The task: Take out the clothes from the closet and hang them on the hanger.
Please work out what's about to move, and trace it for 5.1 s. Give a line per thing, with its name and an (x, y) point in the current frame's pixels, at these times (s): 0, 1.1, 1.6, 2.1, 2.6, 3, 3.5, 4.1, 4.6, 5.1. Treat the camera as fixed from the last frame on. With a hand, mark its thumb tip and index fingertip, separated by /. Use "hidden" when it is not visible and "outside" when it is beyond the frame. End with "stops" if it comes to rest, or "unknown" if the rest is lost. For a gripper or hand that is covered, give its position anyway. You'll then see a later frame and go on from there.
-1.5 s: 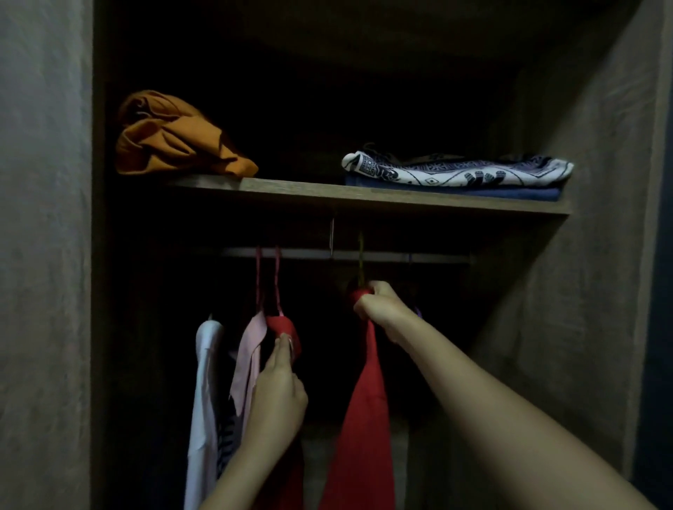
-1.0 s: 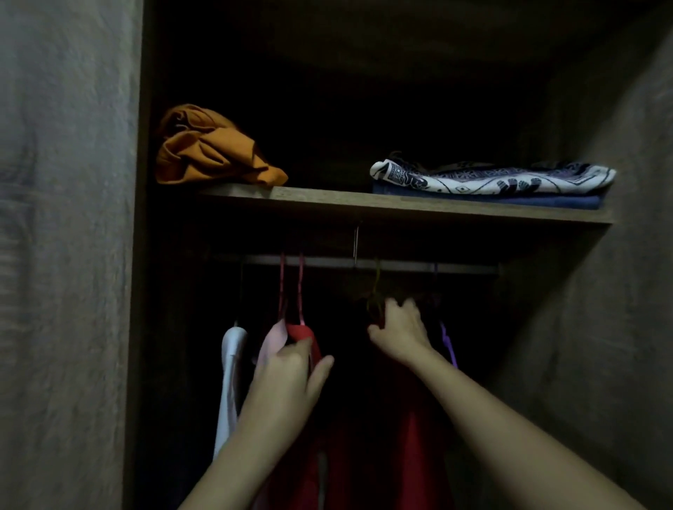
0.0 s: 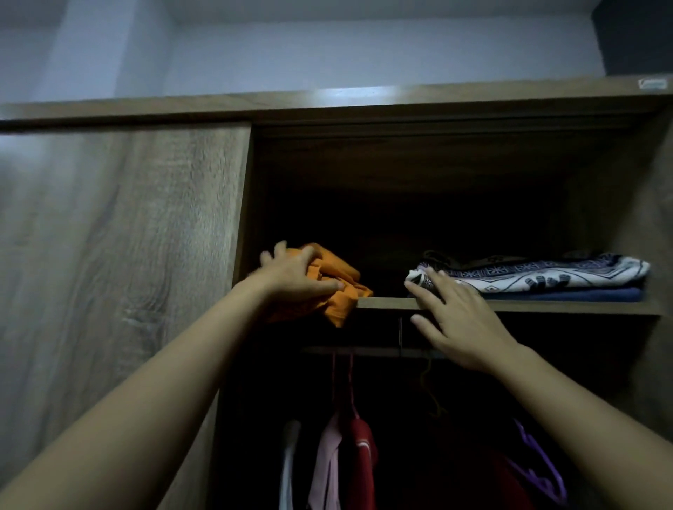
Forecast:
orange T-shirt: (328, 279) outside hidden hidden hidden hidden hidden hidden outside outside
purple plastic hanger: (538, 463) (538, 463) (538, 463) (538, 463) (538, 463) (538, 463) (538, 463) (538, 463) (509, 426) (536, 429)
left hand: (336, 289)/(321, 255) (454, 475)/outside outside outside outside outside outside outside (573, 473)/(517, 440) (565, 443)/(563, 446)
right hand: (415, 318)/(406, 278) outside outside outside outside outside outside outside outside outside

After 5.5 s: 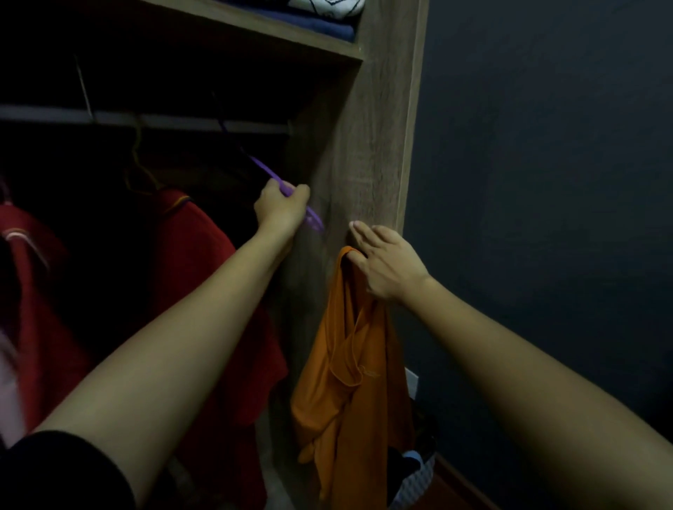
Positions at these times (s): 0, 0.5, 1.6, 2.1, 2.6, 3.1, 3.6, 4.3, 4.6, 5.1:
orange T-shirt: (355, 384) (363, 406) outside outside outside outside outside outside outside outside
purple plastic hanger: (279, 184) (254, 256) hidden outside (643, 509) outside outside outside outside outside
left hand: (302, 186)/(300, 195) (206, 282)/(216, 300) outside/(227, 483) outside/(436, 498) outside outside outside outside outside outside
right hand: (354, 270)/(342, 238) (358, 281)/(346, 246) (407, 361)/(391, 312) (469, 330)/(426, 285) (525, 381)/(480, 344) (470, 394)/(445, 384) (468, 419)/(432, 404) (464, 339)/(436, 363) (456, 338)/(449, 370) (428, 344)/(403, 328)

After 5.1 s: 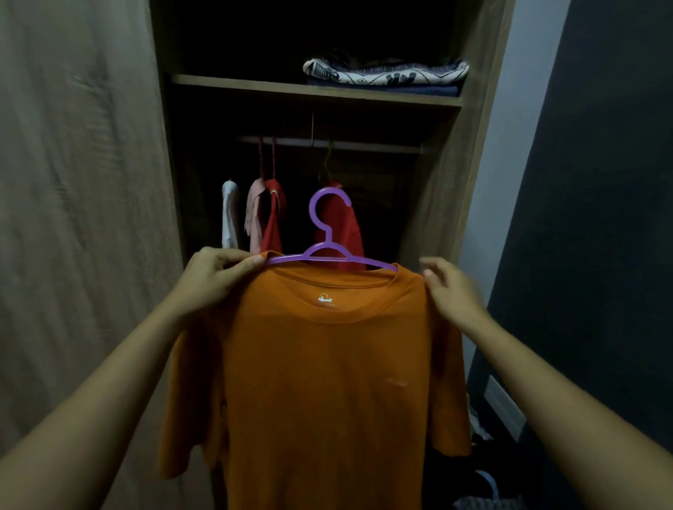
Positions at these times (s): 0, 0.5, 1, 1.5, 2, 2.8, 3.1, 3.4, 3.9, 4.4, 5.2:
orange T-shirt: (324, 394) (342, 402) (382, 407) (398, 305) (412, 284) (399, 256) stops
purple plastic hanger: (328, 256) (363, 255) (389, 225) (385, 196) (385, 177) (372, 165) (372, 165) (372, 165) (372, 165) hidden hidden
red polo shirt on yellow hanger: (342, 231) (342, 231) (342, 231) (331, 267) (331, 243) (326, 251) (321, 257) (332, 263) (330, 269) (337, 265) (337, 265)
red white-trimmed shirt on pink hanger: (272, 221) (272, 221) (272, 221) (272, 221) (272, 221) (272, 221) (263, 204) (281, 225) (293, 255) (292, 267) (292, 267)
wooden sliding wardrobe door: (84, 231) (84, 231) (84, 231) (84, 231) (84, 231) (84, 231) (84, 231) (84, 231) (84, 231) (84, 231) outside
left hand: (261, 257)/(269, 259) (314, 286)/(316, 272) (344, 300)/(345, 283) (357, 205)/(332, 193) (357, 216)/(339, 195) (295, 178)/(283, 164) (279, 200)/(263, 179) (299, 205)/(283, 183) (295, 259)/(291, 252) (273, 325)/(264, 307) (152, 317)/(173, 295)
right hand: (422, 268)/(417, 262) (341, 254)/(338, 265) (365, 258)/(372, 250) (386, 212)/(389, 197) (391, 190)/(385, 175) (319, 178)/(336, 168) (332, 203)/(340, 182) (335, 204)/(342, 188) (336, 268)/(340, 258) (319, 352)/(329, 320) (164, 375)/(168, 357)

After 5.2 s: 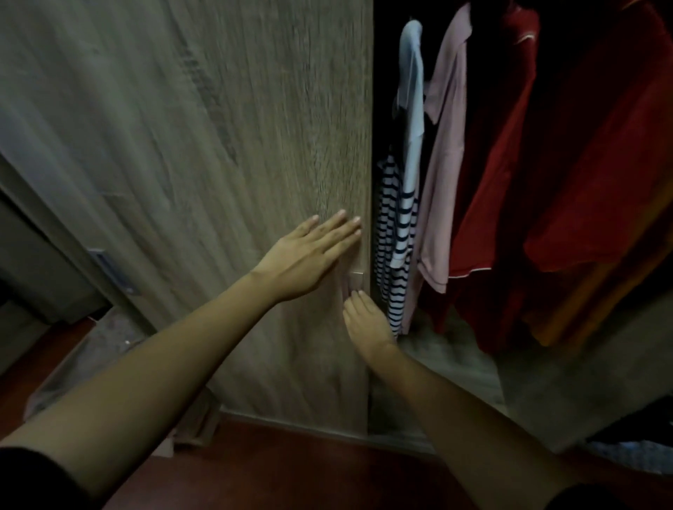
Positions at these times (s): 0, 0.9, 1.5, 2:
wooden sliding wardrobe door: (221, 189) (328, 192) (543, 184) (656, 213)
left hand: (330, 257)/(353, 227) (429, 250)/(472, 225) (657, 275)/outside outside
right hand: (345, 321)/(341, 297) (440, 337)/(426, 309) (617, 368)/(593, 329) outside

